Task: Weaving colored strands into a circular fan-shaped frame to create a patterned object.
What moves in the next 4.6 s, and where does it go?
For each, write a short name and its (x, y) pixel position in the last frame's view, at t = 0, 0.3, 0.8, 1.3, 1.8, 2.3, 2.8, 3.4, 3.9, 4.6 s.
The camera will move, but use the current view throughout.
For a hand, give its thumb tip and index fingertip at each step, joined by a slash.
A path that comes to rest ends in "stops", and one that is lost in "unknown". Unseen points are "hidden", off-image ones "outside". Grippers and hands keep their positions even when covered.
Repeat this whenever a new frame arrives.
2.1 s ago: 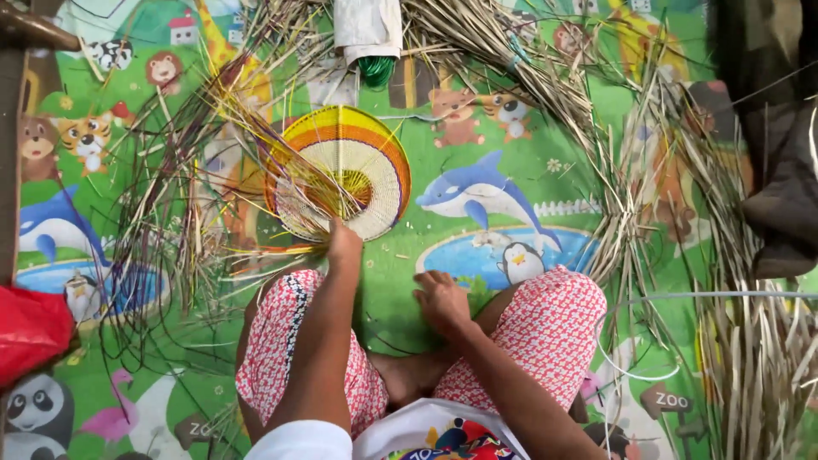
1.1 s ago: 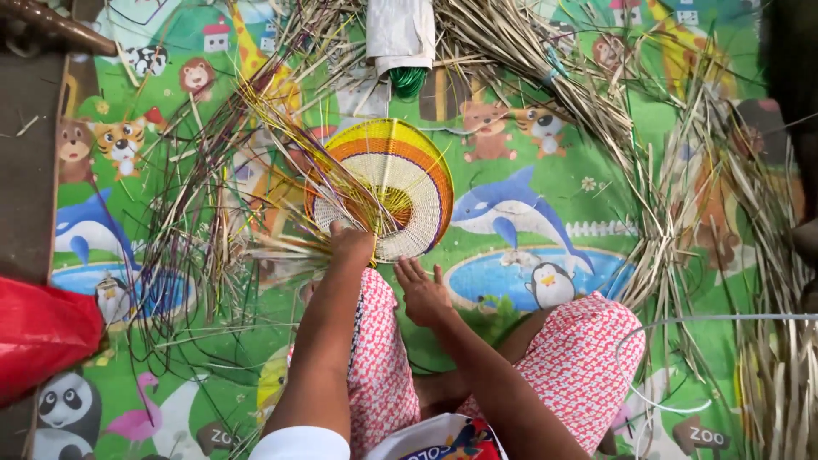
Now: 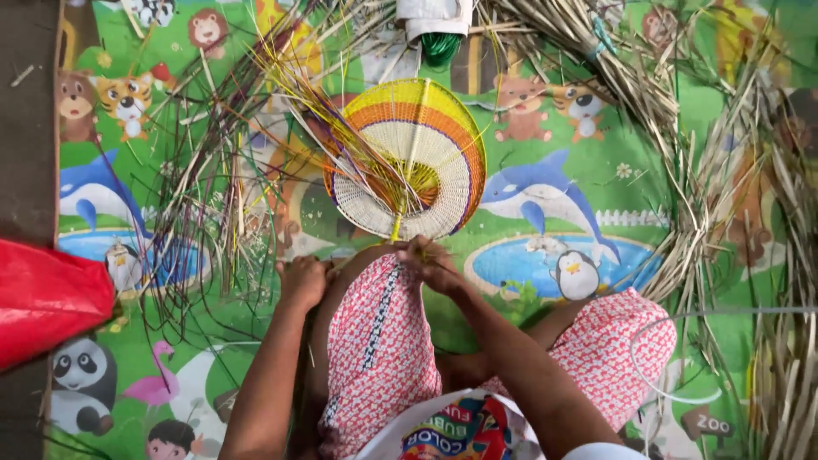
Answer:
round woven fan with loose colored strands: (405, 161) (410, 158) (406, 155) (415, 156) (417, 161) (412, 163) (421, 159) (419, 154) (414, 143) (408, 147)
left hand: (322, 265)/(324, 272) (332, 275)/(331, 283) (323, 253)/(318, 239) (406, 201)/(370, 176) (428, 157)/(417, 153) (406, 207)/(388, 157) (416, 145)/(416, 138) (253, 120)/(198, 129) (385, 188)/(386, 185) (345, 245)/(346, 251)
right hand: (400, 255)/(399, 255) (442, 307)/(434, 299) (491, 244)/(488, 224) (415, 214)/(445, 174) (400, 209)/(434, 162) (448, 157)/(454, 155) (417, 185)/(430, 189) (583, 144)/(577, 169) (438, 229)/(441, 223) (414, 212)/(404, 216)

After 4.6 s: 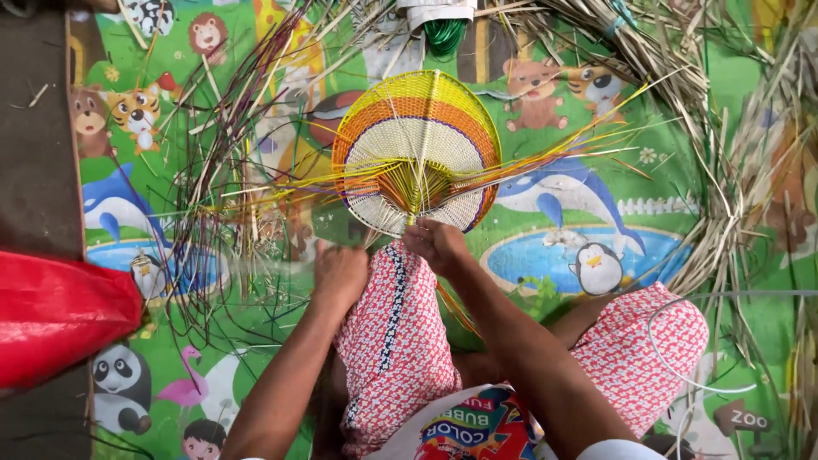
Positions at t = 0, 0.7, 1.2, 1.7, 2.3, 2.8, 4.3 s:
left hand: (357, 255)/(359, 262) (348, 265)/(341, 246) (416, 236)/(409, 235) (401, 203)/(373, 189) (393, 173)/(382, 175) (343, 170)/(343, 168) (452, 165)/(451, 149)
right hand: (426, 218)/(416, 223) (414, 227)/(408, 228) (465, 330)/(440, 307) (487, 226)/(512, 212) (420, 198)/(428, 147) (409, 156)/(408, 141) (466, 190)/(473, 193)

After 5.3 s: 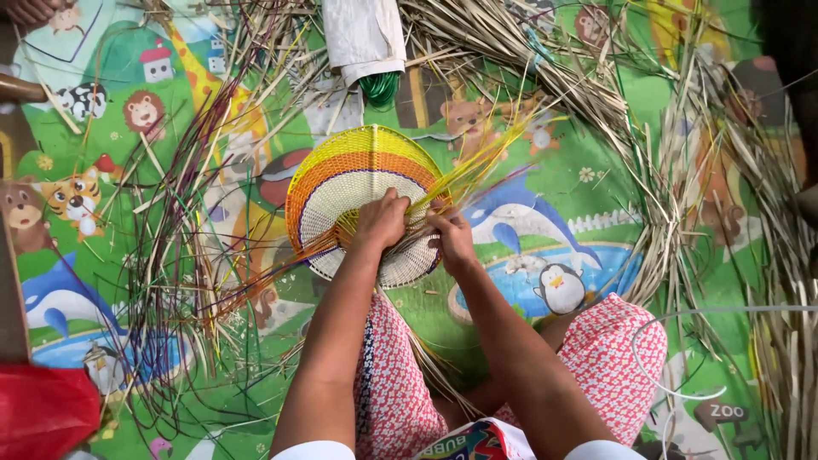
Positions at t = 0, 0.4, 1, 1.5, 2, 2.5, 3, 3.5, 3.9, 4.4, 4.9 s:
left hand: (398, 216)/(402, 213) (400, 217)/(395, 211) (405, 199)/(397, 199) (370, 120)/(370, 124) (365, 106)/(291, 64) (381, 234)/(337, 217) (429, 289)/(444, 256) (444, 312)/(443, 306) (453, 354)/(456, 355) (392, 227)/(394, 224) (393, 225)/(399, 217)
right hand: (429, 213)/(433, 207) (410, 234)/(423, 209) (420, 218)/(417, 218) (505, 224)/(504, 224) (491, 231)/(556, 200) (469, 217)/(510, 173) (440, 280)/(452, 293) (448, 269)/(453, 267) (406, 282)/(410, 289) (421, 275)/(419, 275) (417, 278)/(415, 279)

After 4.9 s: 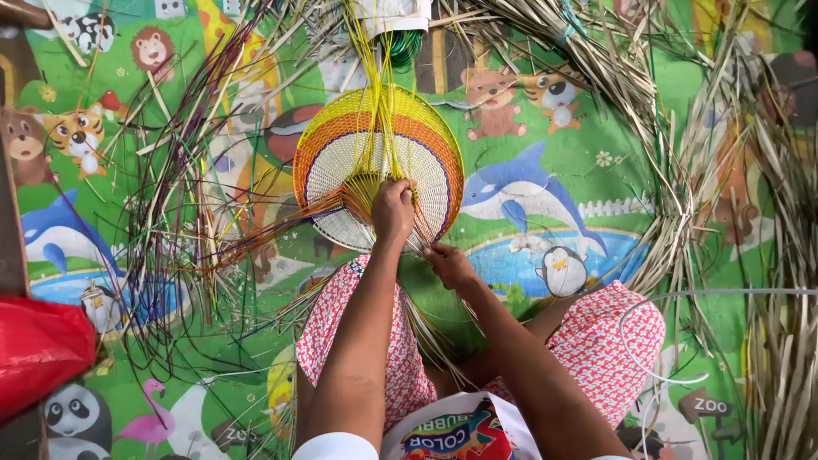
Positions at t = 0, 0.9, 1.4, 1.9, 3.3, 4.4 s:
left hand: (407, 193)/(413, 185) (400, 196)/(403, 189) (403, 195)/(404, 192) (405, 210)/(405, 205) (308, 263)/(300, 249) (324, 245)/(325, 243)

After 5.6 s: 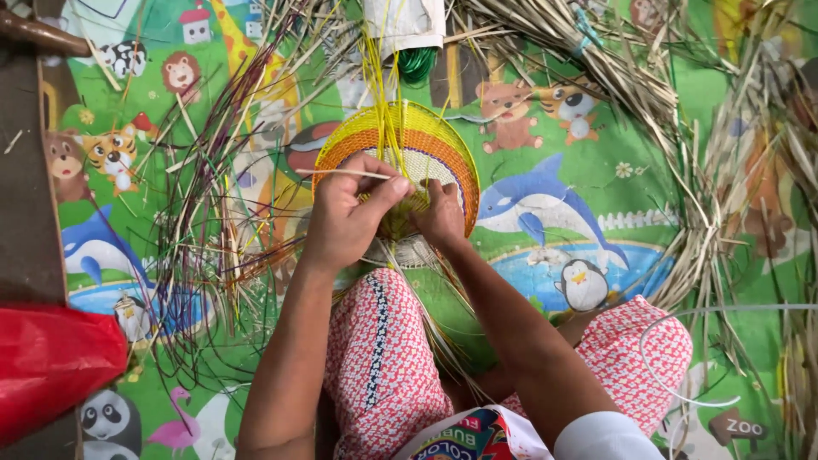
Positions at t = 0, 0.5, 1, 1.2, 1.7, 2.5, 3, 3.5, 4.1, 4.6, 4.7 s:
left hand: (410, 185)/(406, 183) (360, 206)/(337, 189) (402, 249)/(431, 214) (460, 253)/(446, 252) (419, 276)/(415, 260) (428, 242)/(428, 251) (340, 282)/(337, 277) (331, 306)/(335, 306) (274, 382)/(277, 374) (371, 221)/(377, 217) (373, 231)/(385, 218)
right hand: (410, 217)/(424, 187) (481, 145)/(486, 146) (499, 159)/(509, 164) (465, 200)/(469, 209) (444, 242)/(443, 249) (445, 248)/(446, 254) (555, 213)/(553, 208) (599, 235)/(553, 218) (554, 196)/(564, 195) (426, 226)/(418, 217) (413, 239)/(399, 223)

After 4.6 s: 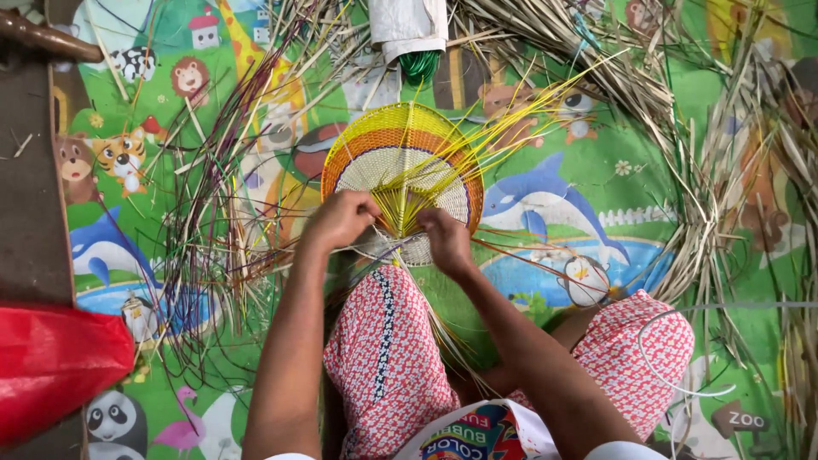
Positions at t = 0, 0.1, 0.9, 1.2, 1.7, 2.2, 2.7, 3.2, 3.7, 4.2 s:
left hand: (371, 218)/(378, 214) (374, 227)/(386, 214) (373, 257)/(367, 265) (340, 297)/(343, 298) (332, 326)/(330, 324) (394, 215)/(375, 177) (360, 174)/(359, 173) (417, 265)/(418, 260) (386, 228)/(380, 215) (338, 297)/(336, 301)
right hand: (426, 223)/(418, 214) (414, 236)/(400, 219) (411, 260)/(390, 238) (413, 271)/(384, 251) (415, 273)/(388, 255) (411, 234)/(404, 228) (399, 207)/(389, 206) (404, 221)/(400, 226) (424, 228)/(416, 241) (410, 233)/(398, 247)

